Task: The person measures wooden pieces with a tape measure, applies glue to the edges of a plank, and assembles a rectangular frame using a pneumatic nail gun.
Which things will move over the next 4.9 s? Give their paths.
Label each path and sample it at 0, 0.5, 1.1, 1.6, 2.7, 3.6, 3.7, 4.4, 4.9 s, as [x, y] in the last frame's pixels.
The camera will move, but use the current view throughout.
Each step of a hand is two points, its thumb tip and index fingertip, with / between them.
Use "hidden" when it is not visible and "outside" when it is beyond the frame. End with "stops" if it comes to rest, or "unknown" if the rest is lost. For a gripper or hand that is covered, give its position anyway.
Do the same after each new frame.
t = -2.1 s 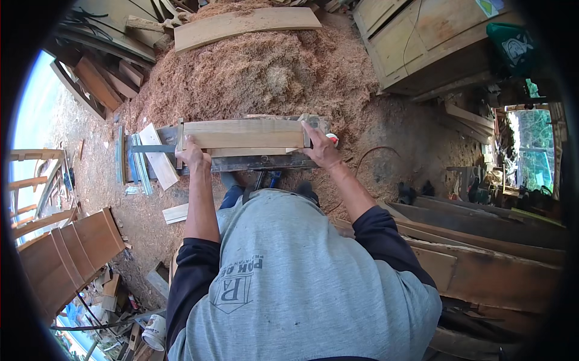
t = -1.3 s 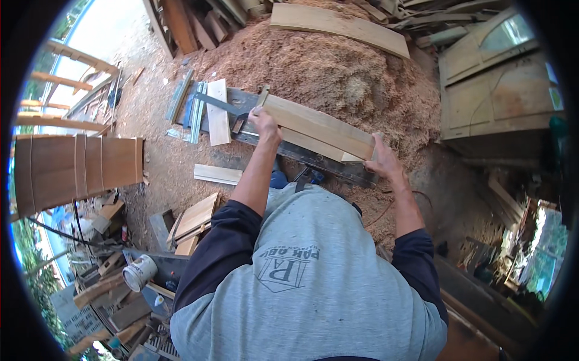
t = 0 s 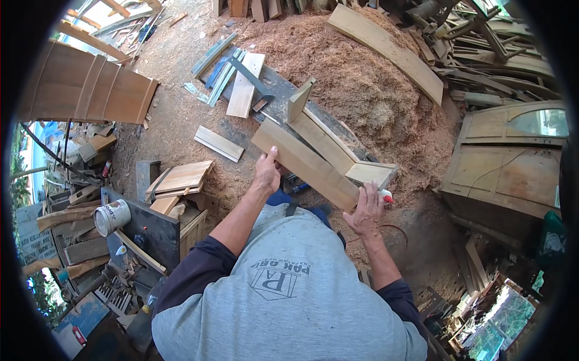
short light wooden plank: [306, 165] [280, 171] [241, 102] [231, 91] [245, 103] stops
black tape measure with green blade: hidden [137, 233] [137, 233] [137, 233] hidden [277, 201] [284, 202] [262, 214] [270, 132]
left hand: [275, 147]/[275, 146] [259, 158]/[259, 158] [248, 90]/[225, 96] [249, 93]/[229, 96] [151, 236]/[140, 224] [269, 203]/[275, 181] [285, 200]/[284, 184] [267, 224]/[267, 213] [277, 139]/[275, 132]
right hand: [347, 213]/[364, 186] [315, 214]/[326, 190] [269, 134]/[259, 138] [310, 184]/[312, 186] [299, 189]/[298, 177] [287, 196]/[281, 183] [293, 200]/[289, 192] [303, 209]/[303, 209] [342, 182]/[343, 182]

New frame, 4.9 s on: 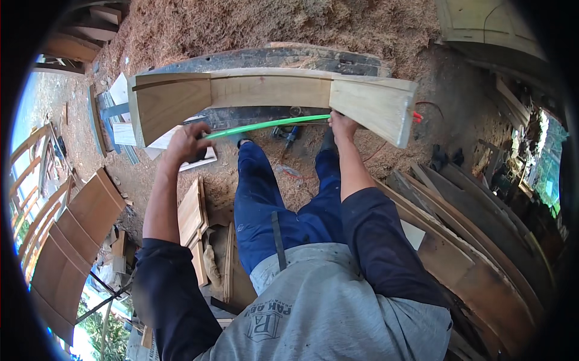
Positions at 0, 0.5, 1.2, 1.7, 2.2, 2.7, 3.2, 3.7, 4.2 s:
black tape measure with green blade: [196, 149] [178, 135] [155, 132] [157, 135] [156, 147] [156, 142] [157, 134] [175, 129] [183, 125]
left hand: [213, 142]/[206, 134] [188, 111]/[184, 101] [190, 104]/[187, 100] [199, 99]/[195, 96] [200, 103]/[197, 96] [200, 104]/[199, 97] [200, 100]/[201, 96] [205, 106]/[203, 104] [207, 110]/[209, 109]
right hand: [332, 111]/[334, 109] [337, 108]/[344, 100] [337, 105]/[338, 102] [347, 102]/[348, 99] [350, 101]/[352, 99] [352, 101]/[354, 100] [352, 104]/[354, 103] [351, 115]/[351, 109] [365, 110]/[365, 108]

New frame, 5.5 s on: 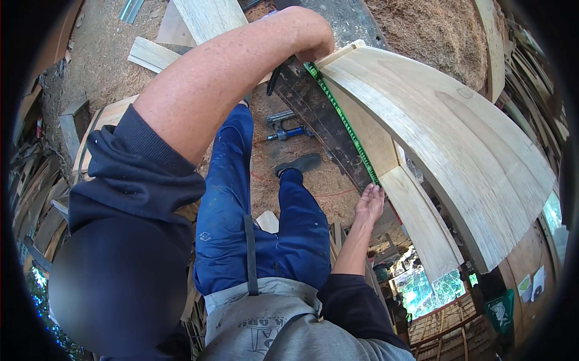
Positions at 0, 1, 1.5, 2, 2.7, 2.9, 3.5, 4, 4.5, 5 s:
short light wooden plank: [210, 16] [210, 16] [210, 16] [210, 16] [210, 16] [210, 16] [210, 16] [275, 243] [427, 349] [442, 328]
black tape measure with green blade: [291, 63] [301, 69] [299, 68] [296, 64] [290, 78] [234, 116] [65, 238] hidden [61, 304] [280, 109]
left hand: [293, 58]/[297, 57] [300, 58]/[308, 58] [313, 64]/[302, 53] [305, 60]/[301, 55] [319, 84]/[290, 69] [253, 112]/[206, 101] [51, 229]/[44, 228] unknown
right hand: [376, 186]/[382, 184] [376, 184]/[381, 184] [377, 185]/[381, 183] [378, 184]/[381, 183] [368, 194]/[367, 189] [334, 209]/[321, 205] [220, 54]/[208, 57] [284, 220]/[272, 203] [414, 308]/[420, 288] [455, 310]/[458, 297]

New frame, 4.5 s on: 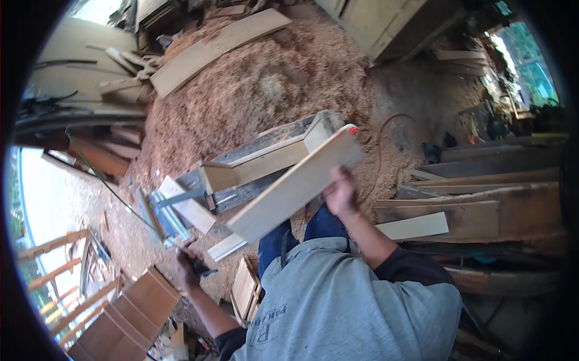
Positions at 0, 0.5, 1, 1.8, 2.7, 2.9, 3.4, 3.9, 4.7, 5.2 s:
short light wooden plank: [294, 185] [399, 120] [354, 118] [357, 136] [337, 131] [335, 140] [331, 138] [338, 131] [296, 142] [301, 148]
U-shaped wooden frame: [269, 161] [269, 161] [270, 159] [246, 160] [264, 155] [266, 172] [252, 196] [276, 184] [293, 165] [293, 167]
black tape measure with green blade: [196, 266] [234, 209] [233, 197] [204, 195] [270, 189] [280, 201] [302, 182] [318, 178] [317, 197] [318, 200]
left hand: [175, 252]/[192, 255] [212, 206]/[222, 198] [213, 195]/[223, 180] [183, 186]/[192, 185] [232, 174]/[251, 177] [240, 193]/[260, 190] [279, 187]/[287, 180] [294, 182]/[302, 175] [287, 203]/[299, 197] [288, 202]/[300, 200]
right hand: [342, 166]/[332, 157] [406, 91]/[397, 86] [332, 95]/[327, 104] [333, 112]/[327, 126] [353, 113]/[343, 107] [351, 114]/[339, 113] [341, 105]/[325, 104] [354, 105]/[342, 106] [290, 121]/[281, 140] [295, 127]/[291, 147]

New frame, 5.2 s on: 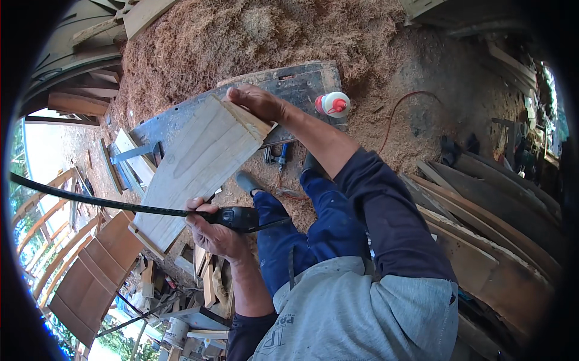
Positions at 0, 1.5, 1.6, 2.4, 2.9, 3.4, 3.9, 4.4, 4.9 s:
short light wooden plank: [246, 119] [260, 118] [260, 118] [261, 123] [256, 121] [256, 120] [258, 118] [259, 119] [254, 116]
U-shaped wooden frame: [194, 170] [184, 175] [184, 175] [177, 195] [223, 215] [224, 212] [218, 214] [222, 201] [206, 207]
black tape measure with green blade: [237, 218] [241, 229] [241, 231] [301, 230] [317, 258] [277, 275] [261, 262] [253, 246] [254, 234]
left hand: [185, 219]/[211, 213] [207, 197]/[229, 202] [211, 197]/[229, 202] [228, 172]/[212, 148] [251, 142]/[228, 120] [252, 139]/[228, 120] [246, 133]/[223, 116] [247, 137]/[223, 117] [238, 133]/[213, 112]
right hand: [228, 90]/[230, 116] [226, 220]/[214, 201] [222, 217]/[209, 202] [288, 221]/[287, 215] [308, 248]/[305, 250] [274, 246]/[265, 257] [265, 231]/[254, 239] [266, 212]/[255, 218] [267, 200]/[258, 204]

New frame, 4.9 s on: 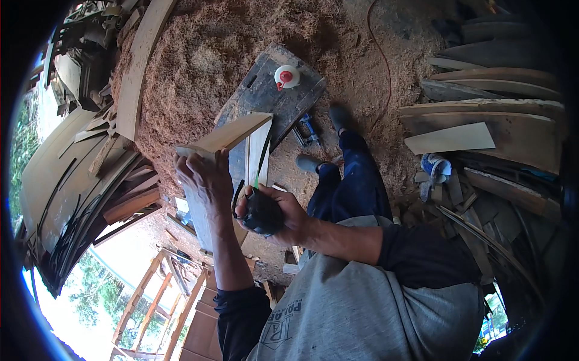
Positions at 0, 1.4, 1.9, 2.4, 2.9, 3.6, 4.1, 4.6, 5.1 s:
short light wooden plank: [228, 135] [240, 133] [244, 131] [238, 132] [235, 131] hidden hidden hidden hidden
U-shaped wooden frame: [237, 212] [259, 210] [268, 208] [270, 168] [227, 213] [216, 222] [220, 224] stops
black tape measure with green blade: [261, 213] [157, 227] [153, 228] [254, 217] [289, 254] [242, 324] [248, 173] [211, 125] [213, 115]
left hand: [226, 154]/[198, 155] [229, 192]/[206, 181] [232, 192]/[211, 177] [240, 184]/[219, 168] [237, 146]/[212, 137] [245, 140]/[229, 133] [244, 142]/[225, 134] [252, 148]/[208, 136] [245, 159]/[215, 140]
right hand: [260, 185]/[250, 192] [195, 185]/[214, 160] [217, 170]/[216, 156] [249, 180]/[232, 200] [289, 211]/[289, 229] [308, 210]/[301, 225] [304, 126]/[305, 121] [262, 93]/[254, 83] [284, 115]/[271, 106]

